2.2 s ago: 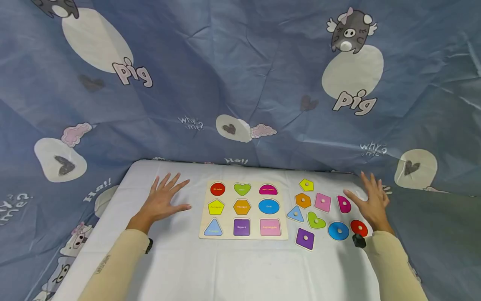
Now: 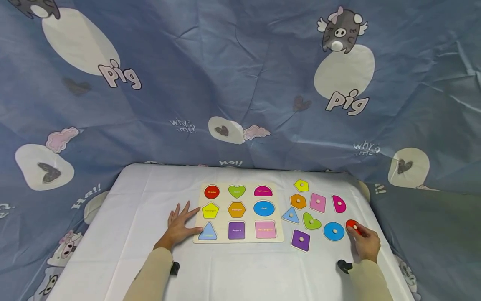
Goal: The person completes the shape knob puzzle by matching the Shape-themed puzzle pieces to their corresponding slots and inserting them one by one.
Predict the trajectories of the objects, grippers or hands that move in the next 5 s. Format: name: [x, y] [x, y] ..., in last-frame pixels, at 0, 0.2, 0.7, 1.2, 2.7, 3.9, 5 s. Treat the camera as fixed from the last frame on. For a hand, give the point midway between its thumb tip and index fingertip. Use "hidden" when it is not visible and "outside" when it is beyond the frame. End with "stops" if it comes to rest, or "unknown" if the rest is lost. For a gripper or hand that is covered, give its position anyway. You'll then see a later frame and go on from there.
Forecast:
red circle puzzle piece: [355, 227] [355, 227] [355, 227] [355, 227] [322, 210] [276, 197] [240, 192]
right hand: [349, 226] [351, 227] [352, 228] [352, 228] [318, 208] [272, 195] [234, 190]

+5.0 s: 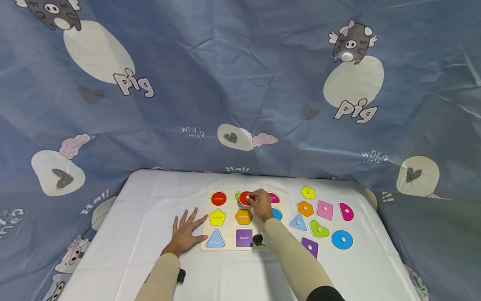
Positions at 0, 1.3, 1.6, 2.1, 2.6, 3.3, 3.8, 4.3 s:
red circle puzzle piece: [247, 199] [218, 198] stops
right hand: [242, 197] [213, 196] [213, 196] [213, 197] [213, 197] [225, 199] [240, 199] [255, 198]

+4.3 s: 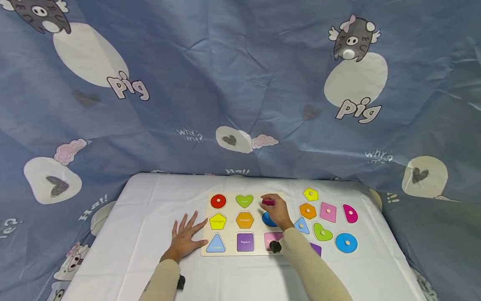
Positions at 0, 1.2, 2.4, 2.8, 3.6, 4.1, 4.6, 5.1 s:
green heart puzzle piece: [322, 232] [322, 232] [322, 232] [322, 232] [321, 231] [314, 225] [298, 220] [280, 213]
right hand: [256, 201] [301, 216] [318, 233] [318, 233] [319, 231] [311, 225] [295, 218] [277, 212]

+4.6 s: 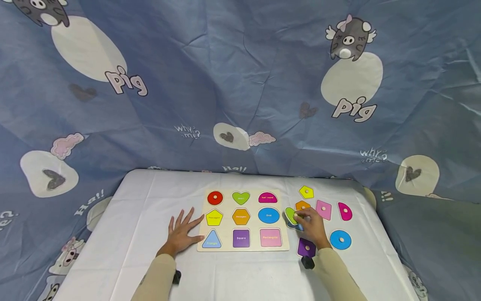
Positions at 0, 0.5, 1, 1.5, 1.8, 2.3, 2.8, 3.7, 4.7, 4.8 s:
green heart puzzle piece: [294, 217] [276, 210] [263, 205] [252, 200] [247, 198] [243, 197] stops
right hand: [290, 215] [273, 209] [259, 203] [248, 199] [244, 197] [239, 195] [236, 196] [236, 197] [256, 199] [260, 199]

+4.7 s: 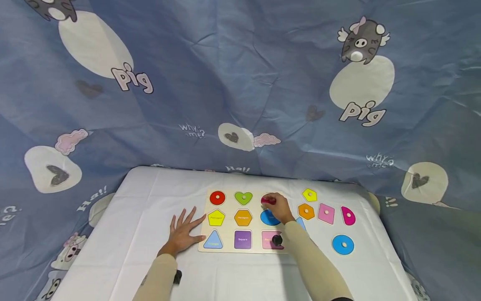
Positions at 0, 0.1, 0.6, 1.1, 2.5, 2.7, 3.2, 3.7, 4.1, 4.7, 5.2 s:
magenta semicircle puzzle piece: [348, 216] [348, 216] [348, 216] [348, 216] [348, 215] [348, 215] [347, 215] [341, 215] [334, 215] [318, 210] [302, 203]
right hand: [259, 201] [262, 200] [286, 198] [314, 201] [345, 216] [345, 215] [345, 216] [339, 215] [332, 216] [315, 209] [299, 202]

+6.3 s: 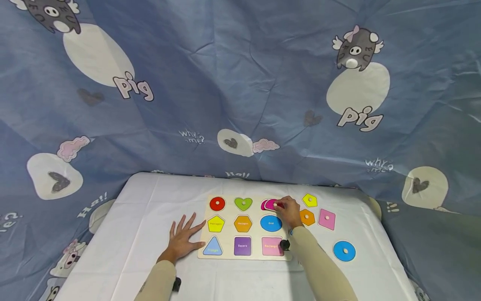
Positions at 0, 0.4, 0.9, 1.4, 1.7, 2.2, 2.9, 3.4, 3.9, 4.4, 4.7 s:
right hand: [270, 204] [266, 204] [265, 203] [265, 204] [269, 203] [287, 201] [305, 199] stops

